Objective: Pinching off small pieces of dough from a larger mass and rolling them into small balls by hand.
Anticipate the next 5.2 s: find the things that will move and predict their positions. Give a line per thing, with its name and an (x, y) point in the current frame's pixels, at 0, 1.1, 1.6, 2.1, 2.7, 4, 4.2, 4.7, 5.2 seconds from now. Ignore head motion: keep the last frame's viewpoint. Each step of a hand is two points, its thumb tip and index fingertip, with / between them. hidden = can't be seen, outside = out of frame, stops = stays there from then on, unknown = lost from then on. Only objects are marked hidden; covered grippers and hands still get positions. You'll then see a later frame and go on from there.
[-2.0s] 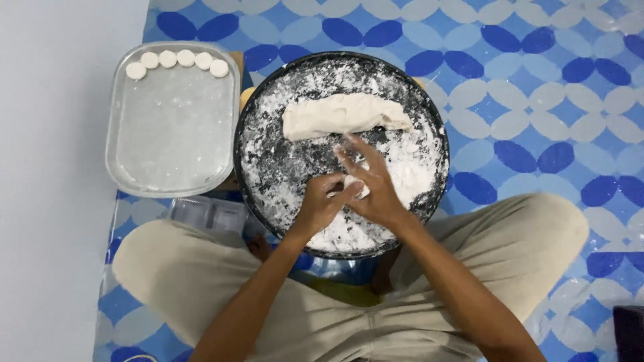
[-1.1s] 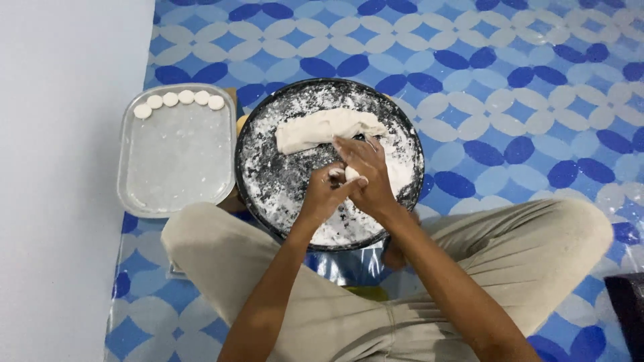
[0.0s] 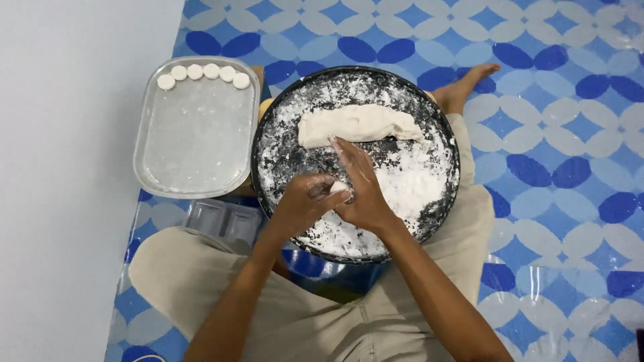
small round piece of white dough: (341, 190) (352, 173) (354, 169) (356, 161) (356, 163) (350, 179) (351, 180) hidden hidden
left hand: (344, 193)/(341, 196) (354, 167)/(352, 184) (357, 173)/(355, 175) (359, 160)/(365, 166) (360, 173)/(362, 174) (344, 171)/(337, 174) (330, 183)/(334, 168) (372, 212)/(363, 177) (377, 212)/(362, 175)
right hand: (332, 187)/(332, 144) (335, 174)/(332, 126) (345, 168)/(348, 117) (343, 152)/(338, 127) (334, 169)/(337, 141) (355, 189)/(352, 175) (356, 191)/(352, 176) (381, 187)/(375, 168) (381, 189)/(378, 170)

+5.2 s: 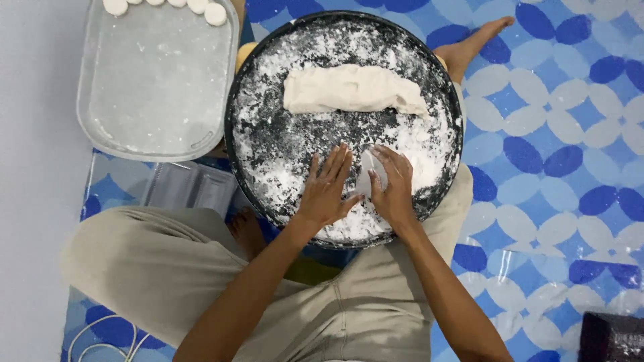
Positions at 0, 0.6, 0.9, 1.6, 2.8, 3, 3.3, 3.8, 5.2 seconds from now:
small round piece of white dough: hidden (343, 146) (338, 145) (330, 153) (334, 157) (338, 167) (342, 162) (332, 154) (344, 168)
left hand: (364, 195)/(352, 153) (318, 166)/(321, 144) (320, 160)/(321, 143) (331, 154)/(331, 148) (337, 150)/(346, 159) (338, 168)/(340, 172) (348, 180)/(351, 171) (329, 152)/(331, 155) (333, 169)/(334, 147)
right hand: (371, 171)/(371, 150) (345, 159)/(350, 138) (343, 160)/(345, 144) (324, 171)/(330, 134) (328, 159)/(329, 138) (322, 164)/(323, 136) (328, 159)/(341, 118) (326, 167)/(325, 135) (331, 164)/(330, 133)

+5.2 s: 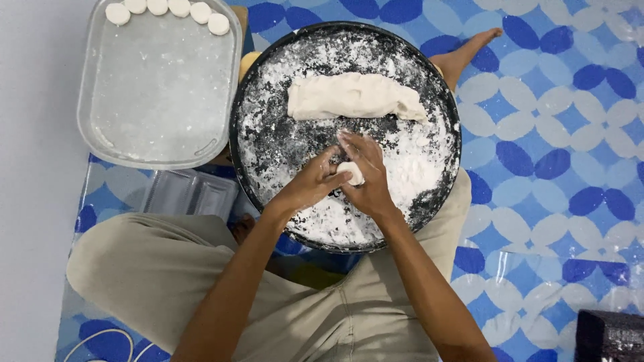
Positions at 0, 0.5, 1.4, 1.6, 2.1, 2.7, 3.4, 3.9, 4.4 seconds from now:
left hand: (341, 175)/(340, 154) (355, 188)/(361, 182) (357, 176)/(361, 168) (344, 163)/(351, 160) (361, 171)/(358, 162) (360, 178)/(362, 172) (346, 167)/(350, 167) (362, 184)/(360, 174) (354, 166)/(352, 181)
right hand: (337, 170)/(337, 140) (326, 178)/(325, 150) (345, 166)/(336, 136) (336, 167)/(336, 129) (332, 167)/(340, 117) (337, 179)/(333, 130) (330, 167)/(331, 133) (327, 171)/(330, 143) (332, 169)/(342, 127)

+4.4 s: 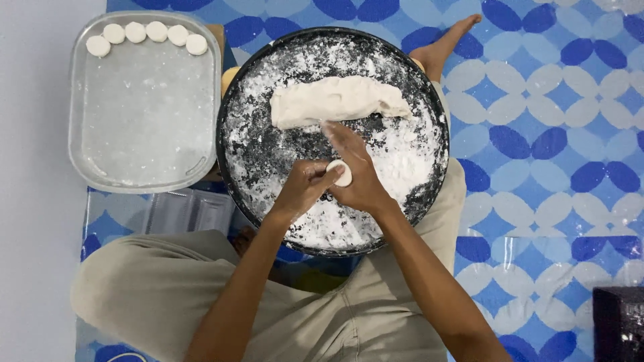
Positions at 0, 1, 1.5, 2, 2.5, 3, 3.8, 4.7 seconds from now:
left hand: (338, 169)/(339, 184) (339, 173)/(340, 178) (338, 179)/(341, 178) (328, 155)/(337, 169) (341, 173)/(345, 162) (337, 173)/(337, 178) (321, 160)/(327, 164) (351, 175)/(345, 156)

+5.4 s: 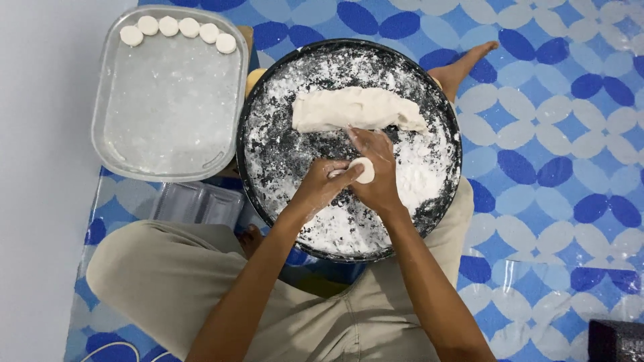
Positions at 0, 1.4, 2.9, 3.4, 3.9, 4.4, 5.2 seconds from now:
left hand: (364, 172)/(366, 174) (348, 178)/(353, 176) (328, 171)/(328, 154) (347, 177)/(343, 167) (358, 179)/(352, 168) (355, 187)/(358, 166) (323, 166)/(325, 154)
right hand: (342, 163)/(349, 130) (326, 184)/(345, 133) (355, 181)/(356, 161) (361, 180)/(358, 170) (367, 179)/(360, 171) (418, 197)/(431, 172) (336, 210)/(350, 169)

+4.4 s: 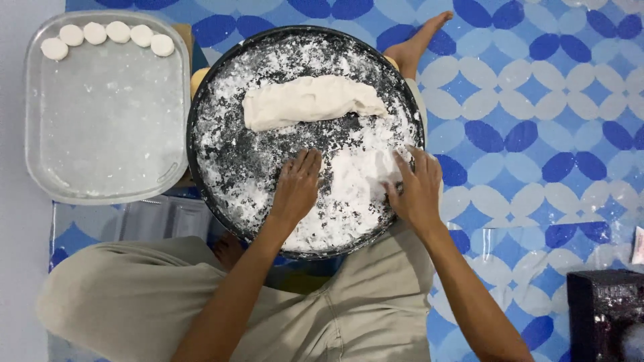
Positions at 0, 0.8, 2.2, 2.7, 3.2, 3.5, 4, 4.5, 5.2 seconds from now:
small round piece of white dough: (316, 162) (312, 165) (329, 163) (319, 166) (324, 169) (321, 167) stops
left hand: (320, 180)/(320, 157) (282, 163)/(283, 150) (288, 166)/(294, 153) (310, 173)/(312, 165) (316, 173)/(317, 166) (317, 172)/(317, 163) (316, 167)/(315, 159) (312, 160)/(312, 157) (315, 161)/(316, 155)
right hand: (383, 181)/(392, 154) (303, 206)/(311, 162) (336, 171)/(332, 159) (330, 176)/(326, 163) (324, 172)/(327, 165) (322, 171)/(325, 158) (321, 169)/(327, 159) (318, 170)/(320, 155) (322, 173)/(325, 156)

